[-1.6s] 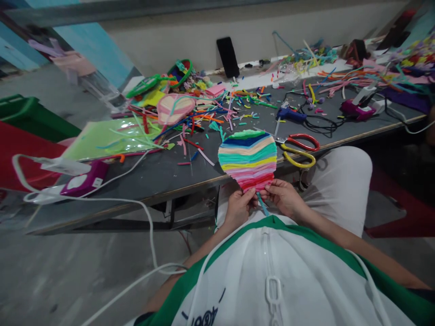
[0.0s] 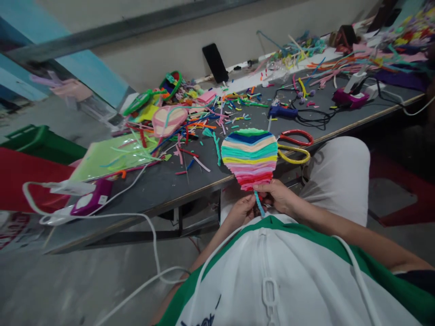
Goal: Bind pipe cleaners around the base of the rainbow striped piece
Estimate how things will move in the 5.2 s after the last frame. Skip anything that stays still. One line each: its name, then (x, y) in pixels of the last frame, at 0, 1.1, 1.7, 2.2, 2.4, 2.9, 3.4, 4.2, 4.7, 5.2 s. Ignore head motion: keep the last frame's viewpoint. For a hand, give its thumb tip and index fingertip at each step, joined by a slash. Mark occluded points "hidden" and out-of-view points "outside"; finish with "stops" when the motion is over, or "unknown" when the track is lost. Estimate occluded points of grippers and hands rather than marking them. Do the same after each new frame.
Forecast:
rainbow striped pipe cleaner fan: (250, 159) (248, 158) (248, 153) (248, 151) (251, 152) (265, 141) (267, 142) (259, 150) (257, 152) (255, 162)
left hand: (257, 197)/(263, 198) (250, 198)/(252, 194) (252, 198)/(254, 192) (247, 190)/(251, 187) (249, 190)/(252, 188) (252, 187)/(252, 188) (252, 189)/(251, 191) (252, 189)/(249, 195) (248, 186)/(246, 191) (248, 187)/(249, 190)
right hand: (254, 186)/(261, 191) (256, 184)/(255, 184) (258, 180)/(252, 181) (257, 181)/(253, 181) (256, 179)/(253, 178) (259, 179)/(258, 179) (258, 183)/(257, 178) (256, 186)/(255, 181) (254, 188)/(252, 182) (254, 190)/(250, 182)

